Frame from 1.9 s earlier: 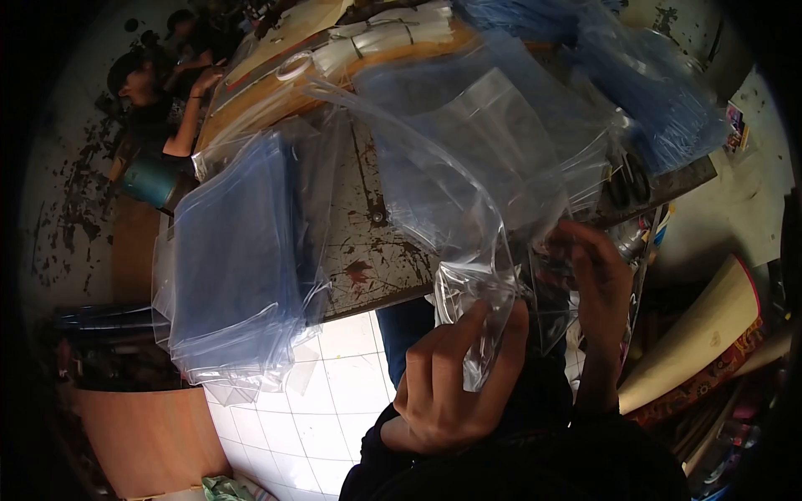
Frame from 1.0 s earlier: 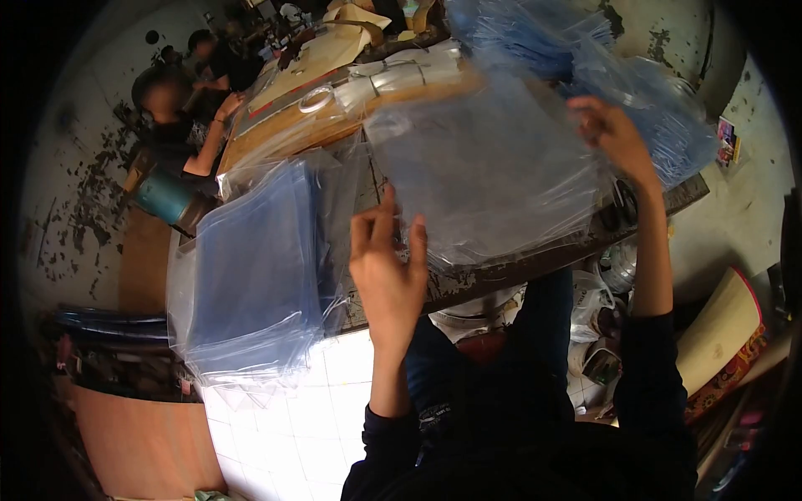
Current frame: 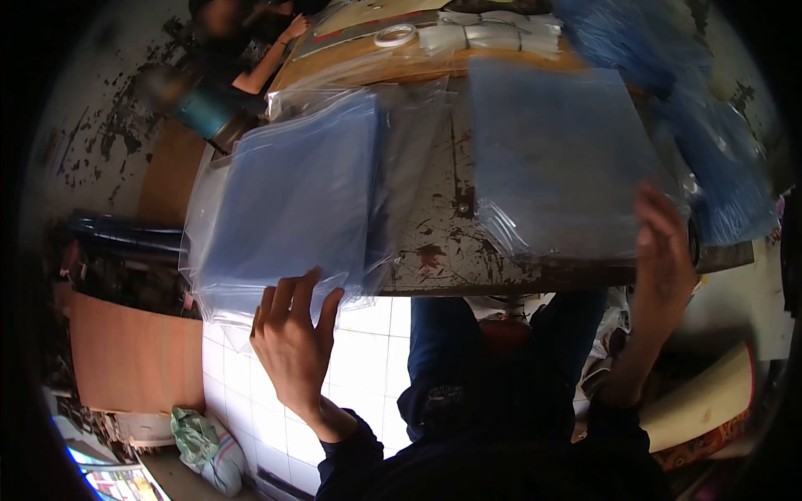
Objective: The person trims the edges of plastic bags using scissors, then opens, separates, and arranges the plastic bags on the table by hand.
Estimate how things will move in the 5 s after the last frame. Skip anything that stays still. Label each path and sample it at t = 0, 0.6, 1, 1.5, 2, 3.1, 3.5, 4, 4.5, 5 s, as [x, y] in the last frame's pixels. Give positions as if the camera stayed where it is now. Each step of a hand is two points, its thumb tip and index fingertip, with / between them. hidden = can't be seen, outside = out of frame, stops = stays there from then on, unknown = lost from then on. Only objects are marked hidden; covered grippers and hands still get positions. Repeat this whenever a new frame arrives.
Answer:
clear plastic bag: [294, 203] [369, 215] [443, 181] [568, 217] [571, 207] [573, 220] [576, 225] [578, 221] [583, 214] [581, 222]
left hand: [332, 293]/[313, 272] [373, 361]/[342, 326] [320, 294]/[262, 265] [470, 275]/[454, 236] [481, 282]/[492, 254] [522, 289]/[530, 268] [527, 290]/[528, 272] [487, 279]/[473, 260] [496, 272]/[510, 256] [535, 328]/[546, 242]
right hand: [646, 228]/[642, 204] [481, 236]/[464, 190] [587, 256]/[593, 190] [662, 274]/[682, 241] [660, 273]/[678, 244] [641, 271]/[655, 236] [551, 299]/[552, 281] [559, 286]/[559, 282] [565, 282]/[563, 281] [677, 254]/[674, 244]

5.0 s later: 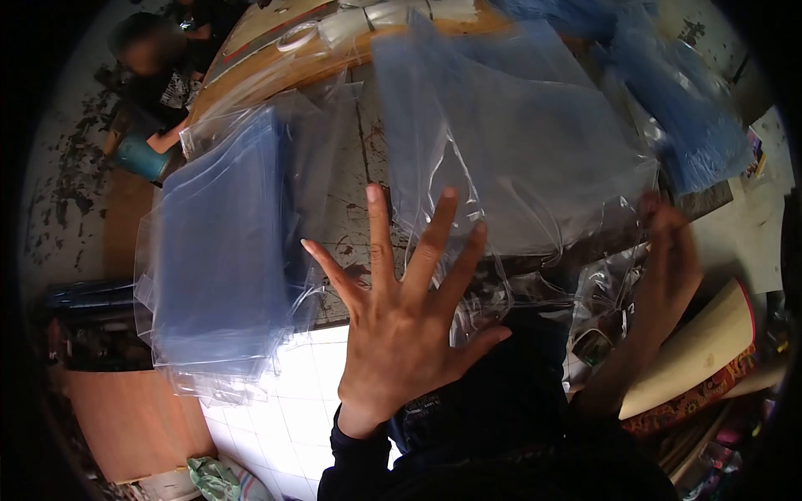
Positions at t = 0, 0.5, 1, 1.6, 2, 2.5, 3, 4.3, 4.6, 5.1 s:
black-handled scissors: hidden [668, 199] [574, 356] [547, 361] [546, 356] [545, 355] [546, 352] [546, 350] [541, 344] [541, 344]
left hand: [489, 337]/[480, 240] [494, 327]/[474, 213] [495, 329]/[466, 215] [497, 323]/[459, 217] stops
right hand: [653, 221]/[646, 207] [667, 211]/[667, 184] [544, 429]/[557, 386] [525, 425]/[539, 378] [524, 423]/[539, 380] [524, 421]/[538, 378] [527, 418]/[538, 376] [529, 414]/[540, 370] [524, 407]/[534, 363] [520, 402]/[534, 370]

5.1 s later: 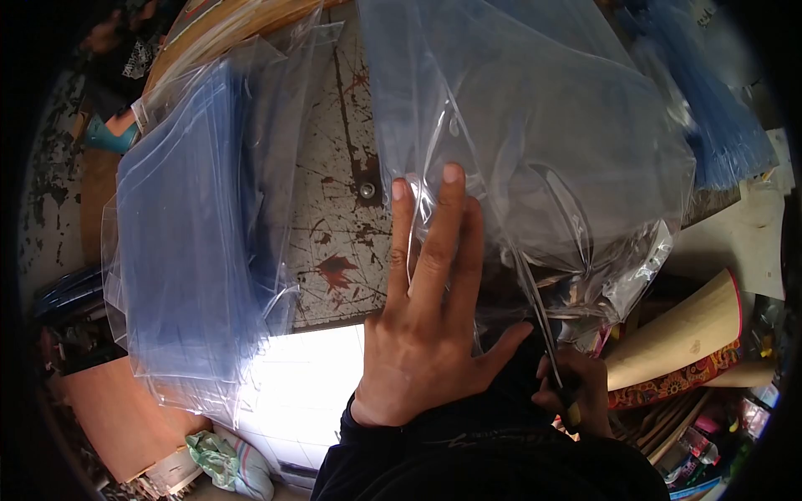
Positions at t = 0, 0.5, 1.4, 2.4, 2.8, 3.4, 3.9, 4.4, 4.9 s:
clear plastic bag: [544, 178] [543, 177] [536, 171] [534, 173] [533, 169] [531, 171] [510, 187] [506, 191] [501, 175]
black-handled scissors: [549, 343] [557, 336] [546, 340] [547, 318] [557, 315] [701, 203] [683, 187] stops
left hand: [507, 328]/[474, 208] [502, 329]/[474, 205] [496, 334]/[463, 202] [497, 333]/[470, 204] [495, 336]/[465, 203] [481, 310]/[479, 295] [376, 302]/[384, 287] [354, 297]/[342, 269] [331, 276]/[348, 302]
right hand: [523, 405]/[538, 368] [529, 403]/[546, 361] [531, 410]/[535, 353] [527, 384]/[544, 334] [539, 397]/[552, 349] [697, 205]/[704, 182] [697, 239]/[695, 228] [641, 295]/[638, 283] [655, 289]/[664, 260]

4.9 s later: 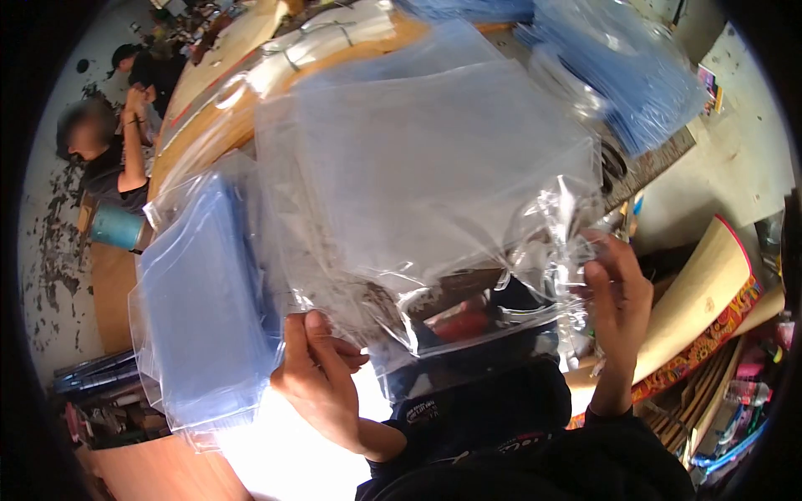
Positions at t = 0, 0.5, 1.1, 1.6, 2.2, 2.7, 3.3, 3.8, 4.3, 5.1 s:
clear plastic bag: [426, 219] [445, 152] [396, 168] hidden hidden hidden hidden hidden hidden hidden
clear plastic bag: [198, 307] [198, 307] [196, 313] [343, 232] [401, 218] [390, 221] [379, 247] [402, 232] [406, 229] [427, 153]
left hand: [311, 312]/[329, 331] [172, 339]/[196, 314] [264, 401]/[233, 380] [530, 371]/[484, 315] [499, 318]/[474, 262] [458, 318]/[444, 270] [291, 320]/[230, 295] [368, 337]/[362, 325] [376, 336]/[373, 327] [354, 231]/[318, 199]
right hand: [591, 264]/[590, 235] [574, 88]/[564, 71] [545, 169]/[560, 103] [503, 290]/[473, 259] [534, 262]/[504, 247] [524, 263]/[498, 248] [546, 261]/[533, 226] [521, 276]/[536, 219] [520, 272]/[537, 217] [575, 123]/[582, 96]

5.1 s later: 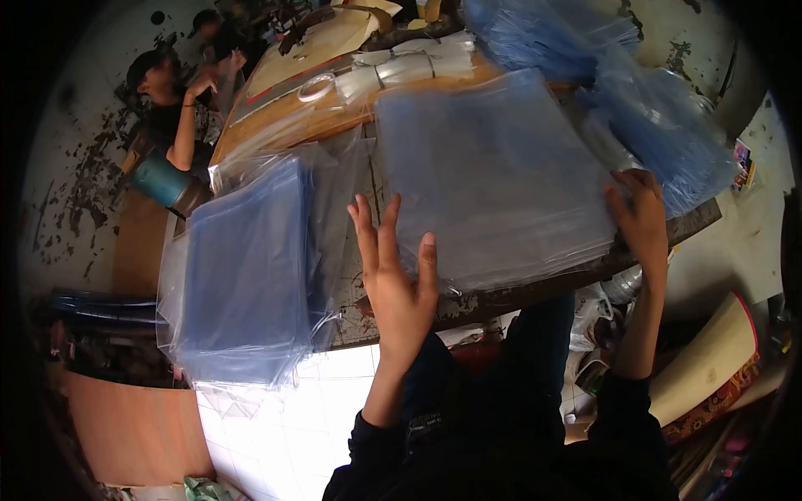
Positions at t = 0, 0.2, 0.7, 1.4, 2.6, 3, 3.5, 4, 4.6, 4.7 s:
clear plastic bag: [243, 276] [243, 276] [243, 276] [249, 263] [438, 232] [446, 227] [440, 240] [408, 221] [474, 235] [473, 239]
left hand: [423, 232]/[399, 200] [424, 229]/[392, 198] [295, 325]/[263, 306] [214, 332]/[225, 325] [511, 315]/[508, 299] [532, 326]/[526, 298] [345, 291]/[304, 265] [309, 299]/[245, 285] [337, 322]/[370, 272] [331, 319]/[367, 272]
right hand: [612, 182]/[622, 161] [610, 186]/[609, 172] [641, 221]/[638, 200] [636, 265]/[627, 250] [550, 289]/[539, 263] [553, 289]/[541, 264] [540, 286]/[533, 272] [552, 283]/[544, 267] [590, 270]/[592, 244] [591, 270]/[595, 243]

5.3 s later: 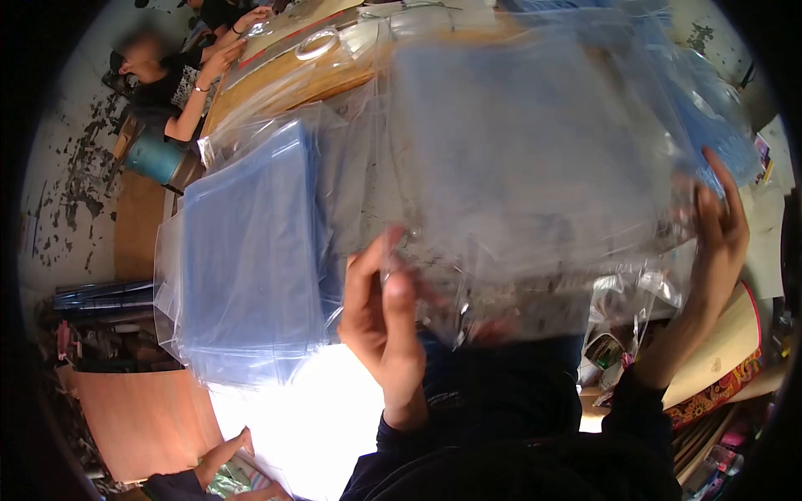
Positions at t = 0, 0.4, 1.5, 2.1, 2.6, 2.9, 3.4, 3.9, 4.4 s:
clear plastic bag: [533, 182] [532, 155] [611, 164] stops
clear plastic bag: [248, 257] [248, 257] [247, 253] [238, 251] [440, 187] [441, 174] [449, 183] stops
left hand: [396, 280]/[393, 240] [461, 229]/[411, 175] [265, 331]/[257, 319] [193, 351]/[210, 355] [581, 329]/[556, 345] [559, 314]/[544, 326] [545, 320]/[538, 329] [550, 313]/[544, 322] [564, 320]/[548, 330]
right hand: [702, 182]/[707, 153] [649, 157]/[644, 137] [703, 215]/[690, 199] [701, 228]/[691, 210] [608, 306]/[600, 239] [586, 281]/[576, 244] [595, 263]/[573, 248] [597, 262]/[574, 246] [582, 283]/[579, 263]

